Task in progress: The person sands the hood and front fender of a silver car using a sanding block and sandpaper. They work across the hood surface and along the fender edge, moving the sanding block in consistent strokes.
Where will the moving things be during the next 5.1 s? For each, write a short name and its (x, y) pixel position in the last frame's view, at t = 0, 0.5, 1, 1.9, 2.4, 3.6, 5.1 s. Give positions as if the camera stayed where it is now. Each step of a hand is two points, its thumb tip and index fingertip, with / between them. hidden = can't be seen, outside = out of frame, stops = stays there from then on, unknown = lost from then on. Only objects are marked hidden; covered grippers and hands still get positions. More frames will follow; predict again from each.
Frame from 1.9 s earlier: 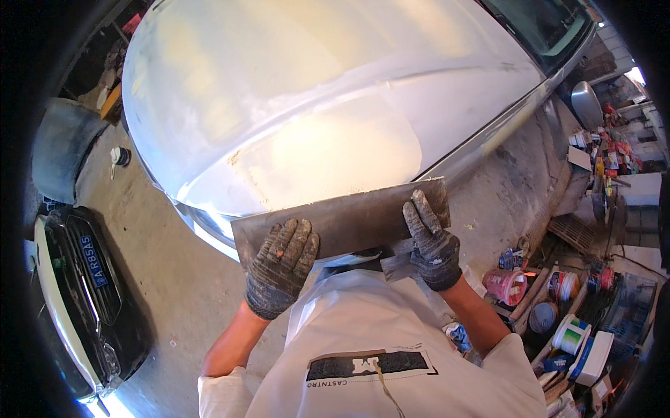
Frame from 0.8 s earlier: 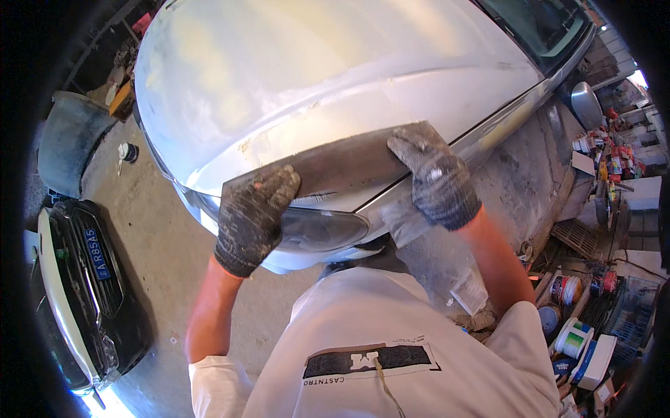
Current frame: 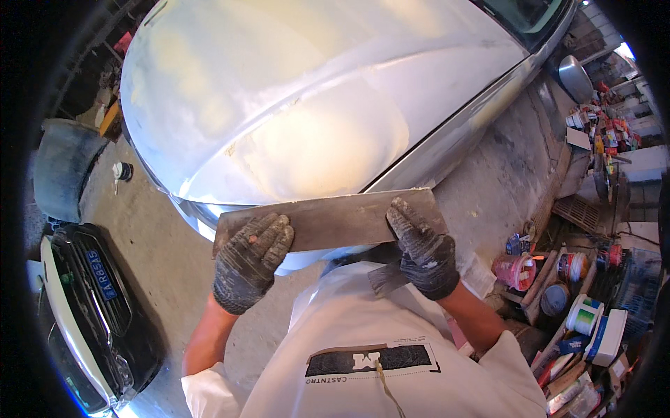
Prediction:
long flexible metal spreader blade: (335, 223) (310, 106) (317, 121) (337, 181) (349, 216) (175, 297) (161, 237)
small metal putty scraper: (389, 279) (388, 143) (402, 164) (412, 228) (418, 262) (247, 148) (368, 102)
left hand: (265, 248)/(291, 228) (248, 165)/(270, 136) (252, 186)/(275, 150) (282, 235)/(303, 198) (288, 260)/(314, 229) (200, 317)/(209, 283) (183, 288)/(231, 239)
right hand: (403, 236)/(390, 208) (384, 95)/(357, 78) (403, 114)/(374, 95) (426, 179)/(397, 149) (426, 218)/(410, 187) (259, 138)/(256, 138) (381, 136)/(355, 110)

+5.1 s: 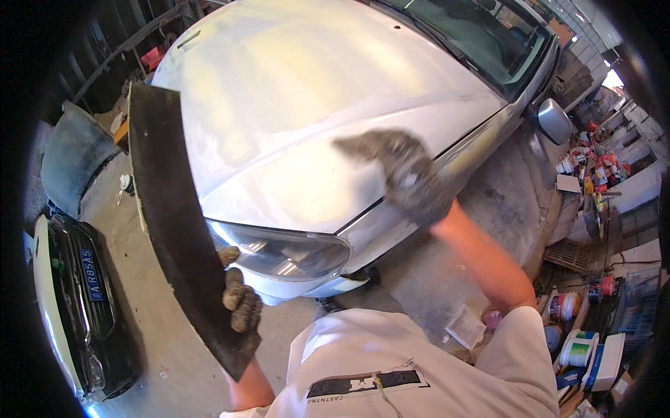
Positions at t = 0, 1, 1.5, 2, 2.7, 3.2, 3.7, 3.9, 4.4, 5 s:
long flexible metal spreader blade: (178, 230) (209, 217) (326, 187) (200, 106) (292, 169) (134, 290) (159, 241) (162, 233) (172, 216) (201, 221)
small metal putty scraper: (358, 148) (396, 203) (337, 206) (366, 197) (344, 111) (304, 162) (316, 188) (302, 171) (339, 180) (335, 221)
left hand: (187, 277)/(236, 246) (201, 257)/(249, 245) (310, 231)/(327, 236) (236, 170)/(231, 168) (303, 262)/(299, 254) (165, 325)/(164, 319) (178, 300)/(176, 290) (180, 297)/(178, 285) (175, 281)/(175, 270) (197, 264)/(222, 255)
right hand: (367, 177)/(347, 155) (414, 211)/(392, 194) (345, 227)/(328, 206) (375, 204)/(379, 214) (356, 109)/(357, 125) (328, 163)/(315, 150) (335, 195)/(323, 179) (324, 180)/(309, 167) (356, 194)/(341, 172) (346, 234)/(331, 211)

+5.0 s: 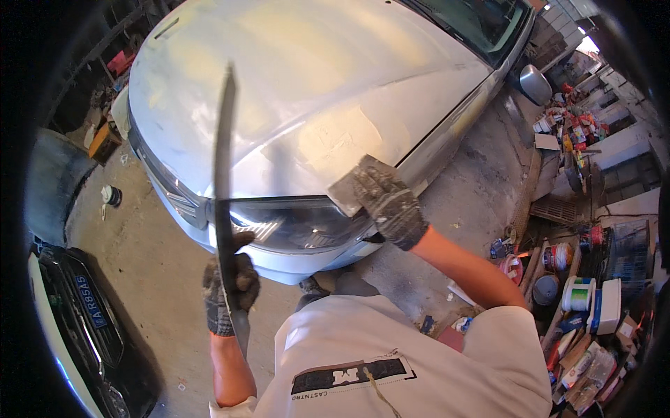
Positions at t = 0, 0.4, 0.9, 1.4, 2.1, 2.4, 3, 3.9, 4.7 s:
long flexible metal spreader blade: (223, 204) (367, 125) (328, 170) (324, 186) (370, 105) (301, 106) (339, 112) (329, 132) (322, 135)
small metal putty scraper: (356, 186) (314, 180) (362, 176) (385, 78) (336, 169) (412, 130) (384, 151) (373, 165) (366, 167)
left hand: (227, 252)/(249, 237) (301, 231)/(335, 241) (311, 215)/(343, 222) (315, 202)/(359, 215) (335, 202)/(346, 182) (278, 146)/(295, 153) (293, 142)/(301, 130) (281, 173)/(294, 152) (272, 180)/(290, 157)
right hand: (368, 198)/(351, 177) (335, 206)/(323, 176) (372, 201)/(367, 174) (398, 77)/(392, 78) (359, 197)/(341, 178) (443, 148)/(434, 120) (377, 112)/(366, 98) (373, 132)/(356, 118) (366, 134)/(349, 118)

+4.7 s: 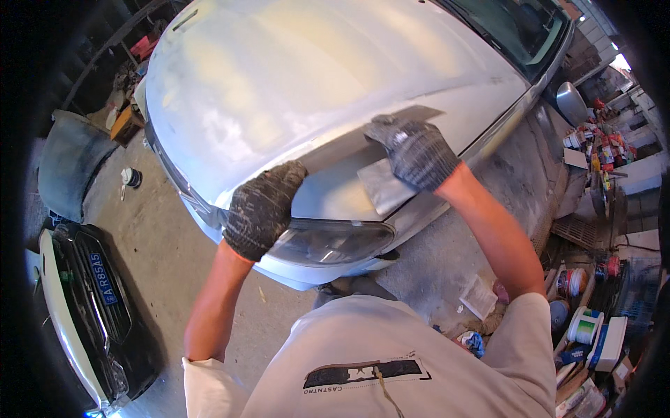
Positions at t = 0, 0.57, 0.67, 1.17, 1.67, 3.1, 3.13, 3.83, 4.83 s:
long flexible metal spreader blade: (340, 149) (367, 199) (368, 209) (369, 213) (352, 132) (133, 132) (125, 143) (136, 279) (148, 222)
small metal putty scraper: (385, 186) (403, 236) (404, 252) (406, 259) (392, 167) (518, 199) (513, 203) (371, 106) (433, 183)
left hand: (285, 194)/(304, 171) (315, 238)/(336, 215) (320, 249)/(339, 225) (309, 240)/(332, 219) (302, 172)/(320, 151) (140, 210)/(136, 187) (126, 217)/(125, 196) (167, 310)/(183, 272) (169, 272)/(200, 245)
right hand: (388, 150)/(372, 131) (412, 214)/(398, 179) (415, 226)/(403, 194) (416, 227)/(407, 199) (397, 131)/(378, 118) (527, 201)/(529, 181) (521, 205)/(522, 186) (403, 110)/(377, 99) (450, 193)/(429, 178)

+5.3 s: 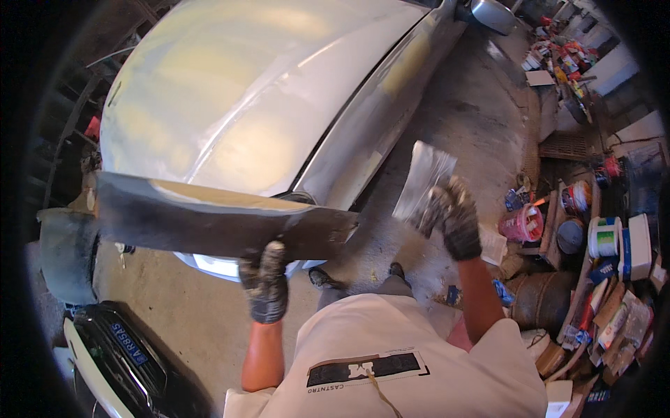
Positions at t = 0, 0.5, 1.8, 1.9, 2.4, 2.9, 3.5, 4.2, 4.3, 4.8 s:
long flexible metal spreader blade: (220, 222) (341, 210) (292, 272) (279, 266) (256, 252) (274, 237) (316, 224) (399, 195) (408, 186) (439, 158)
small metal putty scraper: (423, 186) (432, 216) (447, 167) (438, 144) (377, 95) (377, 98) (387, 64) (399, 68) (409, 69) (438, 127)
left hand: (276, 247)/(267, 230) (405, 260)/(403, 250) (314, 318)/(310, 316) (302, 314)/(297, 311) (291, 303)/(281, 299) (324, 284)/(309, 281) (358, 264)/(350, 259) (416, 228)/(423, 228) (419, 217)/(425, 218) (444, 161)/(451, 167)
right hand: (432, 189)/(432, 189) (440, 217)/(441, 219) (453, 173)/(449, 167) (441, 145)/(443, 135) (391, 103)/(377, 89) (387, 110)/(374, 95) (398, 79)/(388, 63) (407, 79)/(397, 63) (417, 80)/(408, 63) (445, 141)/(443, 126)

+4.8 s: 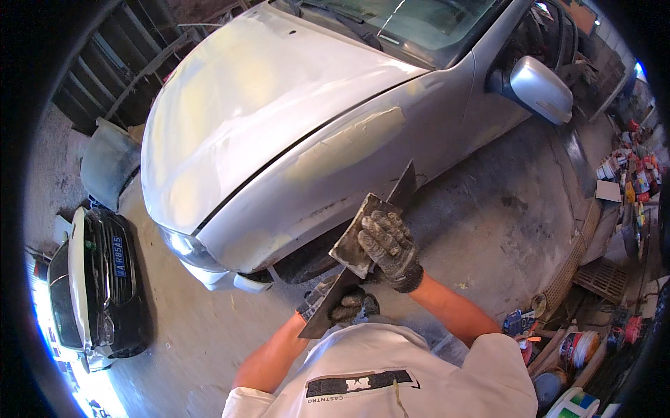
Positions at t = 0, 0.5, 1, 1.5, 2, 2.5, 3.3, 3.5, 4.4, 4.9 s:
long flexible metal spreader blade: (351, 266) (343, 191) (339, 153) (351, 169) (342, 175) (350, 148) (365, 178) (339, 154) (355, 152) (364, 178)
small metal putty scraper: (362, 234) (446, 195) (390, 170) (393, 187) (380, 197) (390, 171) (402, 201) (378, 179) (397, 176) (397, 201)
left hand: (353, 272)/(363, 282) (310, 231)/(304, 222) (307, 187)/(320, 168) (322, 213)/(335, 183) (323, 217)/(327, 188) (313, 193)/(335, 161) (337, 224)/(351, 195) (303, 202)/(321, 174) (316, 198)/(342, 169) (344, 218)/(358, 190)
right hand: (371, 251)/(359, 236) (458, 176)/(461, 145) (402, 139)/(381, 119) (408, 166)/(387, 138) (395, 169)/(373, 144) (408, 147)/(382, 118) (420, 181)/(396, 153) (398, 156)/(371, 127) (415, 153)/(391, 126) (414, 181)/(394, 150)

